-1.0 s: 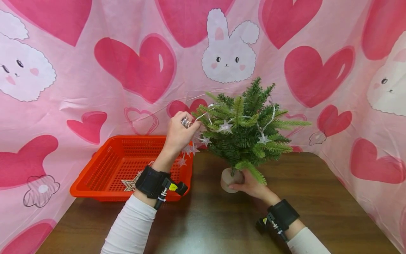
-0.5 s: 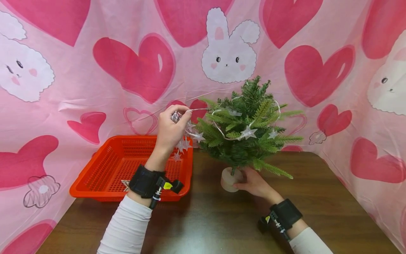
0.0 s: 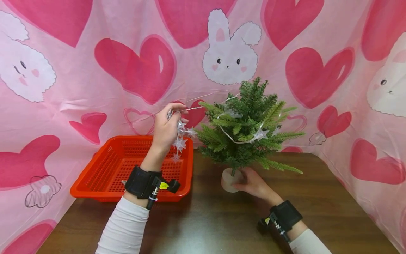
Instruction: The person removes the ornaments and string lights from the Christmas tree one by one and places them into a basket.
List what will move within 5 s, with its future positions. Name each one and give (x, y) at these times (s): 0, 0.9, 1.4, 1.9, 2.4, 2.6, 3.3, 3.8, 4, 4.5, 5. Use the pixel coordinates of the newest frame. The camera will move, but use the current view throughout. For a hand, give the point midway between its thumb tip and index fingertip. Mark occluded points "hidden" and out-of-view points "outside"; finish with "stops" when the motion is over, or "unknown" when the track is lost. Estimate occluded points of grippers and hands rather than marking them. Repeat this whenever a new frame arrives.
small artificial Christmas tree: (244, 133) (244, 131) (243, 132) (243, 131) (242, 133) (242, 132) (246, 134) (246, 134) (248, 135) (249, 135) (253, 136)
star string lights with battery box: (181, 131) (176, 131) (175, 131) (177, 130) (176, 130) (176, 129) (179, 130) (181, 127) (178, 124) (176, 123) (177, 119)
left hand: (182, 109) (177, 109) (171, 113) (170, 115) (167, 111) (170, 112) (190, 113) (188, 111) (186, 105) (180, 105) (183, 103)

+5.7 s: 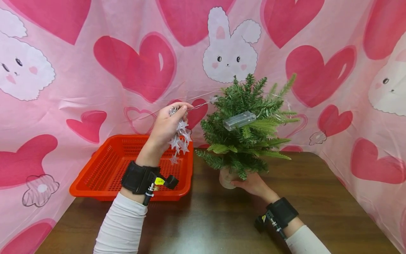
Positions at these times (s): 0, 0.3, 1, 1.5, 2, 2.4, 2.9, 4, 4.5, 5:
star string lights with battery box: (181, 131) (183, 130) (187, 122) (188, 111) (184, 104) (182, 107) (188, 114) (194, 124) (190, 120) (188, 96)
left hand: (190, 107) (195, 109) (191, 97) (198, 83) (182, 77) (182, 82) (199, 93) (204, 109) (202, 102) (199, 95)

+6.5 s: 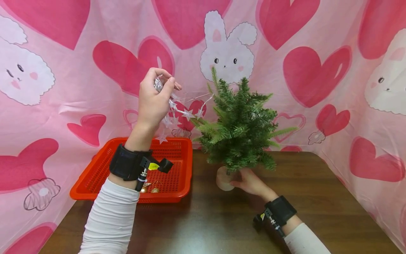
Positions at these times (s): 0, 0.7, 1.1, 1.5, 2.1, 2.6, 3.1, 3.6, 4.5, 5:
star string lights with battery box: (173, 109) (176, 113) (179, 115) (172, 121) (178, 129) (186, 125) (185, 116) (186, 104) (175, 100) (174, 113)
left hand: (173, 77) (183, 93) (176, 96) (176, 96) (196, 111) (193, 112) (195, 92) (192, 82) (166, 76) (177, 90)

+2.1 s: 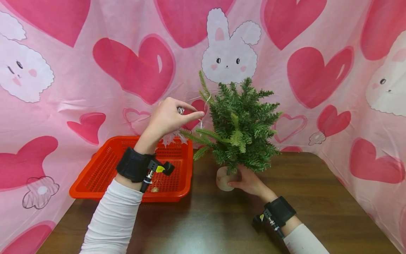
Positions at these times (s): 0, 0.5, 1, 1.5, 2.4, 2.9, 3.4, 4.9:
star string lights with battery box: (180, 131) (189, 127) (188, 118) (190, 106) (177, 101) (176, 114) (176, 135) (186, 117)
left hand: (199, 112) (196, 114) (199, 93) (196, 83) (168, 76) (179, 90) (191, 122) (190, 93)
right hand: (229, 172) (229, 173) (233, 175) (230, 172) (232, 175) (229, 179) stops

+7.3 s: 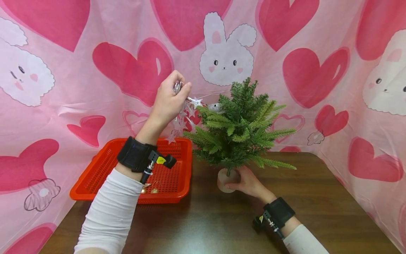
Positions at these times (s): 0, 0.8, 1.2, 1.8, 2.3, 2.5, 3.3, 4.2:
star string lights with battery box: (187, 107) (188, 94) (192, 104) (195, 103) (189, 97) (185, 97) (170, 108) (160, 128)
left hand: (186, 85) (198, 89) (200, 108) (195, 97) (184, 82) (179, 80) (162, 91) (161, 112)

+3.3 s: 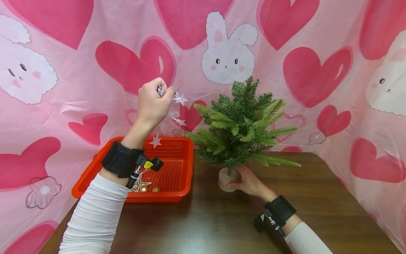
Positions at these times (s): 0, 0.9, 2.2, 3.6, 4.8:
star string lights with battery box: (173, 107) (162, 126) (155, 161) (154, 177) (157, 182)
left hand: (164, 90) (163, 110) (162, 149) (159, 175) (159, 181)

